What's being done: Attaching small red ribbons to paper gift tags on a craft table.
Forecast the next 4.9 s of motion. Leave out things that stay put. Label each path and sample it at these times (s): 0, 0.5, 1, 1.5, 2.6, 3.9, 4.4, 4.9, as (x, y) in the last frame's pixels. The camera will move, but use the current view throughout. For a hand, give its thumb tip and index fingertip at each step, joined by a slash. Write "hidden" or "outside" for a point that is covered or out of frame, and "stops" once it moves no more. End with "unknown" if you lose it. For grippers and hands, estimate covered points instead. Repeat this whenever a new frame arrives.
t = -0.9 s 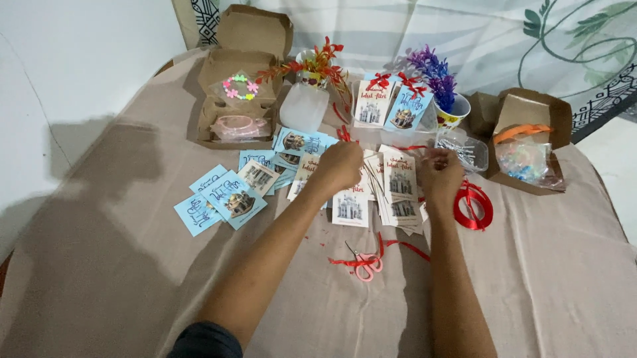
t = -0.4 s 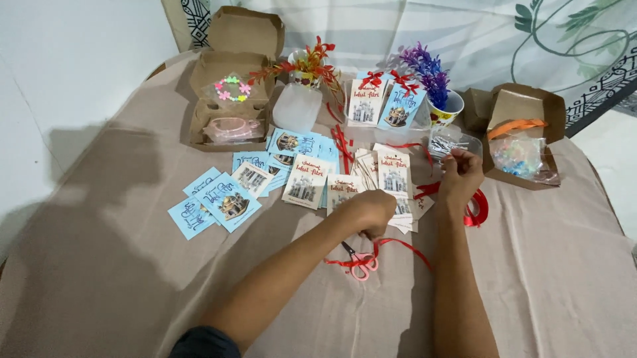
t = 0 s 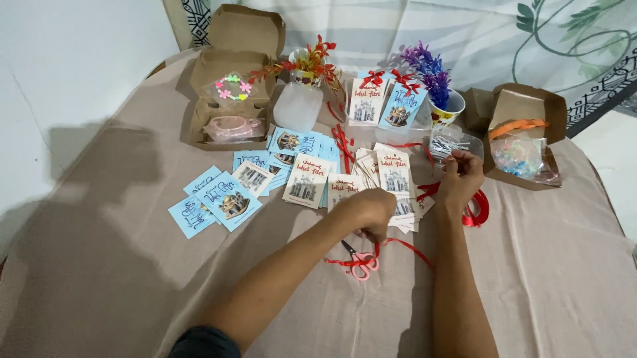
short red ribbon strip: (362, 261) (366, 229) (379, 154) (377, 157) (381, 161) (377, 153) stops
left hand: (379, 245)/(374, 239) (378, 205)/(384, 203) (359, 137)/(361, 134) (362, 138)/(362, 136) (375, 161)/(377, 165) (367, 164)/(370, 156) (365, 165)/(367, 160) (363, 165)/(365, 159)
right hand: (453, 159)/(454, 152) (451, 156)/(453, 150) (382, 157)/(381, 149) (379, 163)/(379, 155) (404, 155)/(406, 147) (391, 157)/(383, 151) (389, 150)/(381, 158) (384, 154)/(384, 157)

